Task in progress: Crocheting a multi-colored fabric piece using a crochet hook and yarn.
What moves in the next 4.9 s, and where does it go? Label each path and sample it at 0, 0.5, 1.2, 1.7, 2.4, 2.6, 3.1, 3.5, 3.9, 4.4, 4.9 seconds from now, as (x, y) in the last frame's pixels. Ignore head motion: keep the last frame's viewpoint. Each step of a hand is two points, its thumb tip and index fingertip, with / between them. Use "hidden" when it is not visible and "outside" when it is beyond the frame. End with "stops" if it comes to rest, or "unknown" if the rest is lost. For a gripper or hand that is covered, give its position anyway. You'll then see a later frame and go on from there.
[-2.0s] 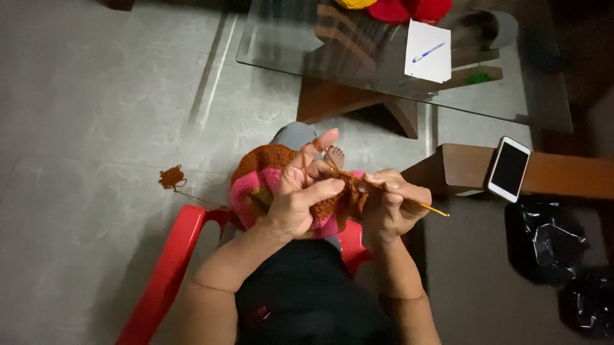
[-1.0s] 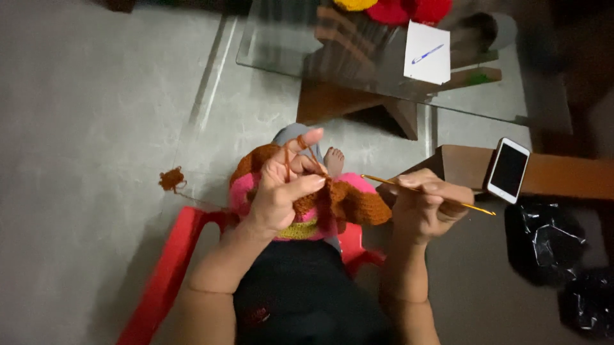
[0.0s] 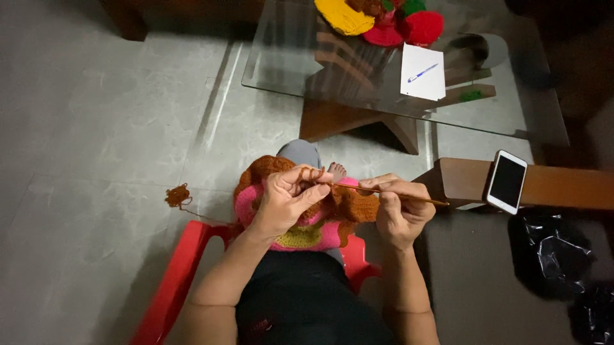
gold crochet hook: (390, 194) (385, 195) (364, 192) (375, 183) (357, 188) (364, 192) (371, 198) (379, 181) (367, 190) (352, 188) (376, 145)
brown, pink and yellow crochet piece: (302, 209) (300, 208) (294, 205) (302, 206) (290, 206) (291, 207) (292, 208) (293, 210) (291, 209) (287, 197) (291, 156)
left hand: (329, 189)/(329, 176) (331, 188)/(329, 180) (330, 189)/(280, 130) (291, 164)/(299, 166) (335, 197)/(273, 134) (323, 182)/(270, 130) (334, 202)/(297, 133) (326, 202)/(306, 136) (325, 195)/(300, 134) (330, 180)/(294, 123) (324, 140)/(299, 89)
right hand: (385, 192)/(385, 190) (380, 193)/(379, 193) (368, 194)/(359, 183) (391, 185)/(374, 182) (348, 184)/(344, 177) (359, 194)/(354, 181) (380, 199)/(364, 191) (390, 175)/(376, 178) (381, 186)/(374, 194) (346, 192)/(346, 186) (382, 143)/(367, 151)

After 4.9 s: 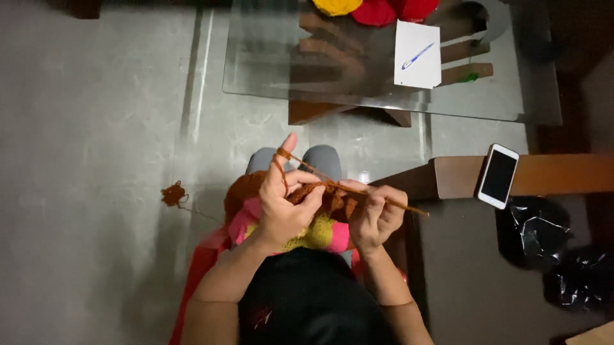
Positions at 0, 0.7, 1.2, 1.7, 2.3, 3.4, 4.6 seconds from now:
gold crochet hook: (374, 196) (368, 147) (388, 167) (376, 167) (379, 168) (362, 192) (383, 180)
brown, pink and yellow crochet piece: (291, 213) (305, 167) (326, 182) (330, 182) (321, 190) (333, 189) (324, 185)
left hand: (321, 187)/(291, 138) (312, 145)/(314, 104) (358, 170)/(345, 106) (330, 147)/(326, 165) (343, 189)/(353, 154) (347, 183)/(351, 156) (332, 151)/(335, 156)
right hand: (381, 198)/(366, 199) (372, 144)/(360, 154) (400, 163)/(390, 163) (387, 161)/(375, 163) (388, 160)/(380, 163) (357, 199)/(353, 187) (392, 174)/(382, 179)

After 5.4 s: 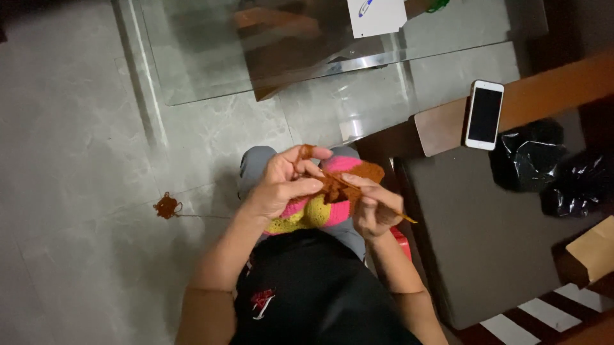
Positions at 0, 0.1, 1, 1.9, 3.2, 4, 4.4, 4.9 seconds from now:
gold crochet hook: (368, 196) (375, 194) (349, 193) (385, 211) (335, 177) (303, 182) (213, 198) (351, 273)
brown, pink and yellow crochet piece: (315, 199) (313, 199) (316, 200) (323, 203) (331, 180) (317, 199) (276, 241) (316, 286)
left hand: (324, 188)/(328, 151) (319, 185)/(322, 154) (337, 192)/(303, 127) (331, 206)/(337, 150) (319, 181)/(322, 178) (299, 179)/(304, 177) (164, 205)/(164, 214) (326, 277)/(327, 274)
right hand: (367, 194)/(359, 189) (379, 192)/(371, 191) (339, 196)/(338, 191) (388, 215)/(377, 209) (473, 141)/(464, 148) (319, 207)/(317, 180) (376, 284)/(370, 277) (344, 274)/(331, 254)

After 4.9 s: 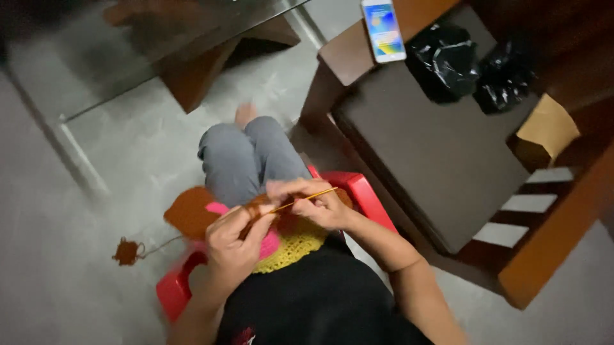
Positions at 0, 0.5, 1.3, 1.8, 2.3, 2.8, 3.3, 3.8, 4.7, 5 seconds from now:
gold crochet hook: (297, 201) (304, 182) (304, 182) (293, 212) (314, 203) (312, 192) (313, 214) (314, 200) (299, 204) (291, 210)
left hand: (271, 214)/(270, 210) (270, 222)/(224, 172) (262, 223)/(244, 187) (271, 221)/(253, 189) (269, 217)/(259, 202) (233, 196)/(222, 210) (286, 218)/(210, 170) (276, 225)/(220, 167) (279, 220)/(224, 168) (276, 215)/(224, 172)
right hand: (291, 206)/(271, 191) (294, 184)/(289, 187) (306, 179)/(296, 185) (285, 221)/(284, 217) (309, 209)/(297, 205) (310, 189)/(303, 194) (296, 221)/(295, 214) (312, 204)/(301, 202) (290, 216)/(285, 207) (275, 214)/(272, 208)

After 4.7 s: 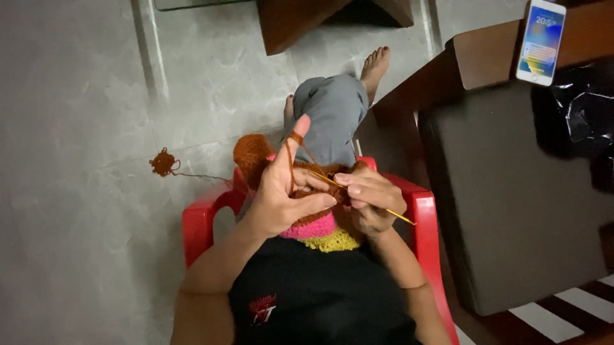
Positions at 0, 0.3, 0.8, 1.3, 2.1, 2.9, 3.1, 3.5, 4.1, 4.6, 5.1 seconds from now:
gold crochet hook: (364, 197) (353, 200) (394, 206) (375, 198) (394, 193) (391, 217) (377, 207) (400, 188) (396, 207) (393, 204) (379, 214)
left hand: (336, 205)/(301, 124) (334, 198)/(299, 128) (323, 216)/(322, 141) (341, 211)/(332, 146) (325, 197)/(323, 153) (329, 195)/(327, 161) (341, 199)/(337, 162) (310, 172)/(286, 185) (324, 184)/(303, 118) (320, 217)/(318, 131) (353, 203)/(329, 143)
right hand: (349, 206)/(345, 194) (334, 197)/(333, 189) (395, 211)/(378, 201) (361, 197)/(355, 187) (396, 194)/(379, 190) (389, 226)/(374, 210) (372, 210)/(361, 199) (403, 188)/(388, 186) (390, 208)/(380, 203) (389, 208)/(379, 200) (372, 213)/(370, 201)

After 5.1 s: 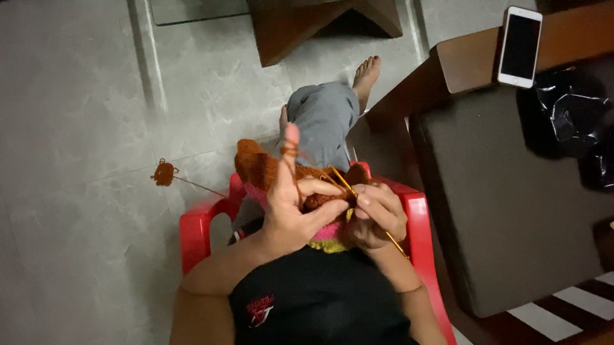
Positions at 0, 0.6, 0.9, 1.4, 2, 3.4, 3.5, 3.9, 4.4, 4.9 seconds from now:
gold crochet hook: (371, 214) (365, 200) (401, 209) (359, 202) (391, 204) (394, 190) (396, 194) (353, 220) (396, 208) (391, 164)
left hand: (346, 203)/(322, 146) (340, 212)/(303, 128) (329, 208)/(314, 121) (336, 206)/(310, 136) (333, 207)/(314, 126) (325, 198)/(326, 155) (325, 198)/(324, 151) (325, 191)/(312, 146) (328, 192)/(324, 161) (313, 188)/(312, 174)
right hand: (364, 213)/(363, 201) (363, 213)/(353, 196) (404, 216)/(384, 207) (344, 207)/(344, 195) (386, 206)/(375, 198) (401, 192)/(387, 187) (396, 197)/(381, 198) (336, 214)/(344, 210) (401, 218)/(386, 209) (391, 162)/(381, 166)

